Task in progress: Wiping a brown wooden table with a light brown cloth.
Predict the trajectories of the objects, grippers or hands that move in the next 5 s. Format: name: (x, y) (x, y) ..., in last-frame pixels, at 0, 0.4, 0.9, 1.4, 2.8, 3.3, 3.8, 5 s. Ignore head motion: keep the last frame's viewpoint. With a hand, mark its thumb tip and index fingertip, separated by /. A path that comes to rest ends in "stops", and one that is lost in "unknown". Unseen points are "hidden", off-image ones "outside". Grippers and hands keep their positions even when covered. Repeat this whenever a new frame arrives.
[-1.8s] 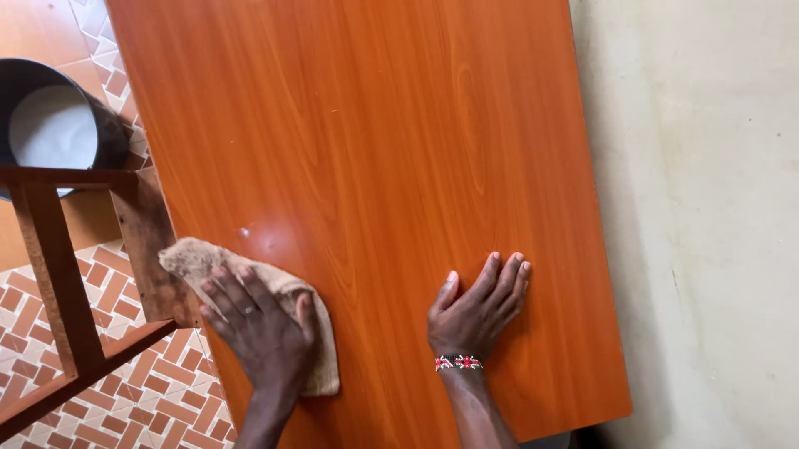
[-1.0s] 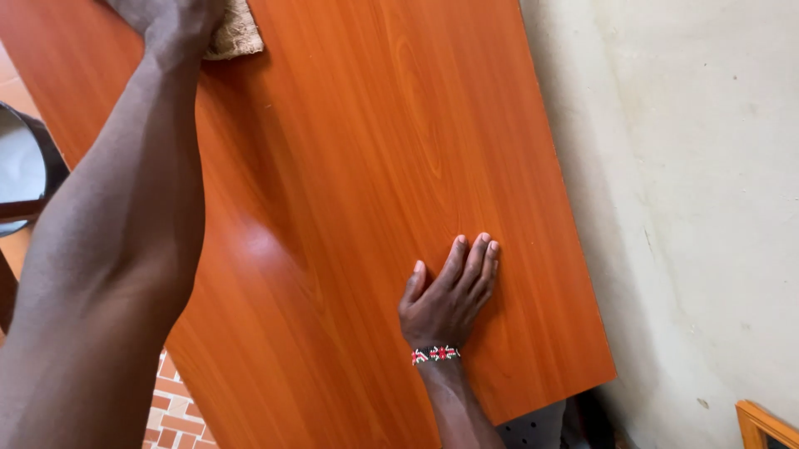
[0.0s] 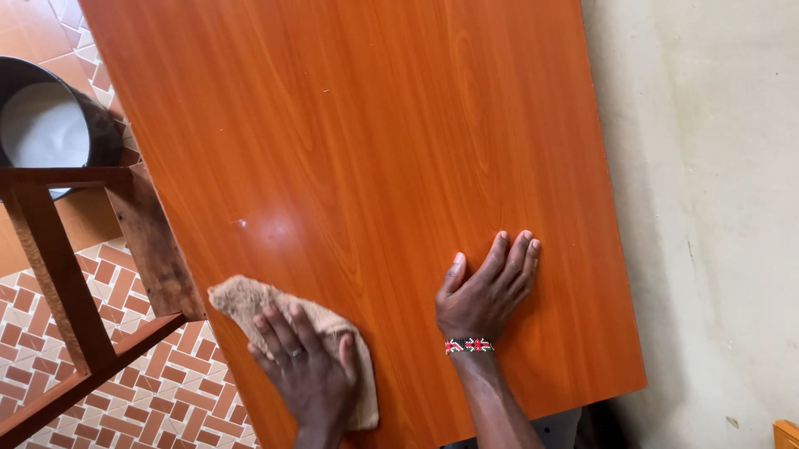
light brown cloth: (306, 340) (279, 153) (330, 199) (273, 314) (253, 162) (293, 134) (337, 104) (260, 276)
left hand: (349, 334)/(293, 305) (315, 131)/(246, 114) (372, 195)/(325, 152) (315, 294)/(249, 276) (294, 145)/(217, 123) unknown

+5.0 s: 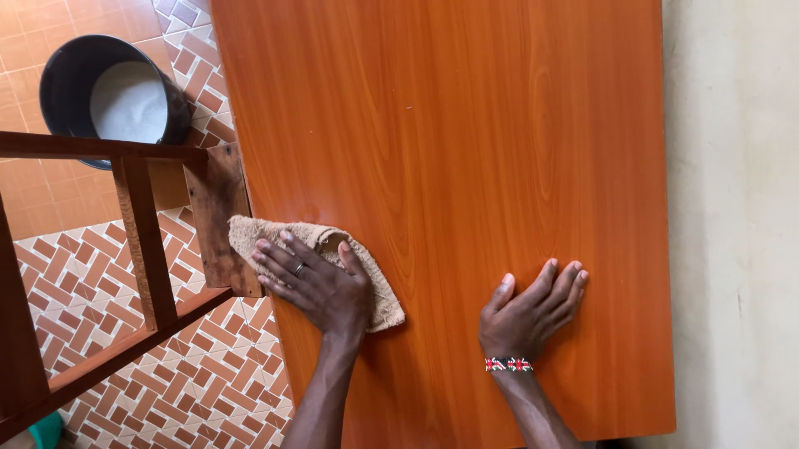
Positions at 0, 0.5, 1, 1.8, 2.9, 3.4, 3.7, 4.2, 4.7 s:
light brown cloth: (323, 268) (307, 126) (313, 171) (322, 245) hidden (393, 347) (290, 189) (485, 173) (484, 219)
left hand: (342, 241)/(280, 232) (320, 97)/(256, 85) unknown

